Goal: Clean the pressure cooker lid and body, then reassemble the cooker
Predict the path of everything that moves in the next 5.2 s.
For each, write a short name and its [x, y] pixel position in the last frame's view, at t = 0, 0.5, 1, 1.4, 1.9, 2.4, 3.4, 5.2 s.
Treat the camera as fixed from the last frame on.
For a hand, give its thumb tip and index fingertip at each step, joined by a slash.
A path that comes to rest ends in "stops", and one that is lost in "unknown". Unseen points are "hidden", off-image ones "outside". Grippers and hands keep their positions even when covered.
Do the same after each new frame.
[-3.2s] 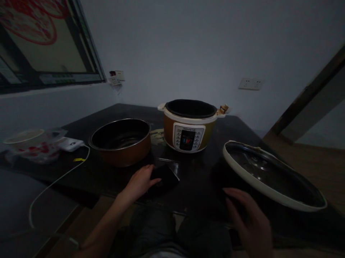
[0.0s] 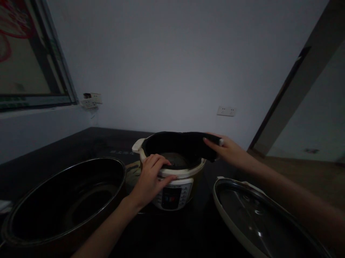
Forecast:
black cleaning cloth with white edge: [202, 145] [172, 158] [166, 163] [169, 163] [173, 159] [171, 166] [171, 168] [190, 167]
left hand: [174, 175]/[171, 167] [156, 202]/[164, 186] [157, 214]/[165, 204] [157, 216]/[165, 206] [156, 211]/[164, 201] [155, 210]/[163, 202] [157, 211]/[164, 203] [153, 208]/[164, 199]
right hand: [200, 140]/[194, 140] [163, 162]/[172, 179] [152, 156]/[151, 178] [155, 146]/[152, 171] [169, 137]/[162, 161] [151, 159]/[154, 175] [162, 177]/[164, 185] [189, 175]/[190, 176]

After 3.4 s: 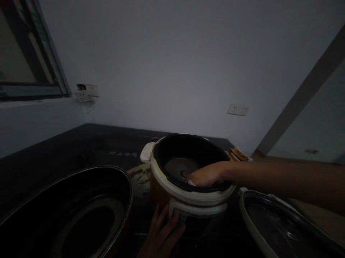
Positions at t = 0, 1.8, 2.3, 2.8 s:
black cleaning cloth with white edge: [192, 184] [210, 179] [206, 182] [188, 149]
right hand: [181, 197]/[185, 208] [210, 190]/[211, 190] [203, 198]/[210, 203] [196, 155]/[189, 159]

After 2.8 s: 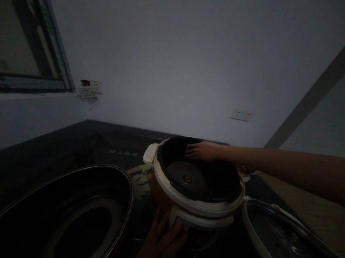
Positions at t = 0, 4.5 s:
black cleaning cloth with white edge: [190, 152] [161, 161]
right hand: [198, 159]/[191, 162] [153, 149]/[151, 161]

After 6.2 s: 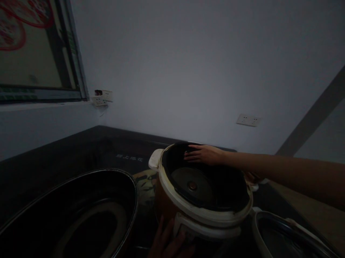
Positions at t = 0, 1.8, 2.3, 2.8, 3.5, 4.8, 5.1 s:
black cleaning cloth with white edge: [189, 154] [176, 176] [176, 163] [171, 168] hidden [164, 175] [176, 190]
right hand: [200, 163]/[188, 167] [166, 170]/[162, 180] [171, 153]/[168, 158] [167, 156]/[160, 164] unknown

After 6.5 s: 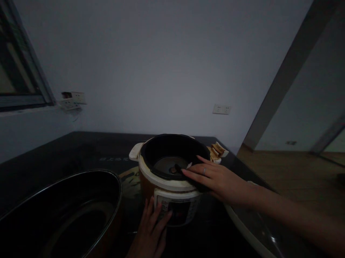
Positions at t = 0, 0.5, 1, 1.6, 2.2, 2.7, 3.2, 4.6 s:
black cleaning cloth with white edge: [195, 176] [209, 158] [202, 148] [203, 141] [202, 146] [186, 136] [187, 135] [149, 139]
right hand: [203, 184]/[181, 171] [206, 163]/[201, 150] [197, 150]/[196, 144] [207, 143]/[203, 133] [202, 152]/[198, 147] [187, 140]/[183, 139] [184, 140]/[185, 138] [149, 142]/[146, 142]

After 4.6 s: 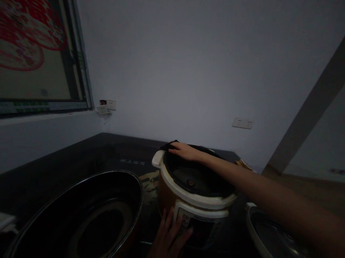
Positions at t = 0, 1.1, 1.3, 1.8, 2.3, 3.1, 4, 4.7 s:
black cleaning cloth with white edge: [170, 147] [154, 164] [158, 153] [158, 157] [179, 194] [188, 183] [244, 182] [220, 210]
left hand: [176, 239]/[191, 232] [174, 242]/[191, 229] [174, 244]/[191, 230] [174, 243]/[191, 230] [173, 244]/[186, 228] [184, 185]/[192, 177] [190, 190]/[196, 187] [187, 181]/[194, 179]
right hand: [169, 150]/[166, 149] [154, 174]/[149, 165] [156, 160]/[155, 155] [157, 165]/[156, 160] [195, 218]/[176, 200] [192, 218]/[176, 200] [241, 189]/[233, 170] [213, 235]/[223, 212]

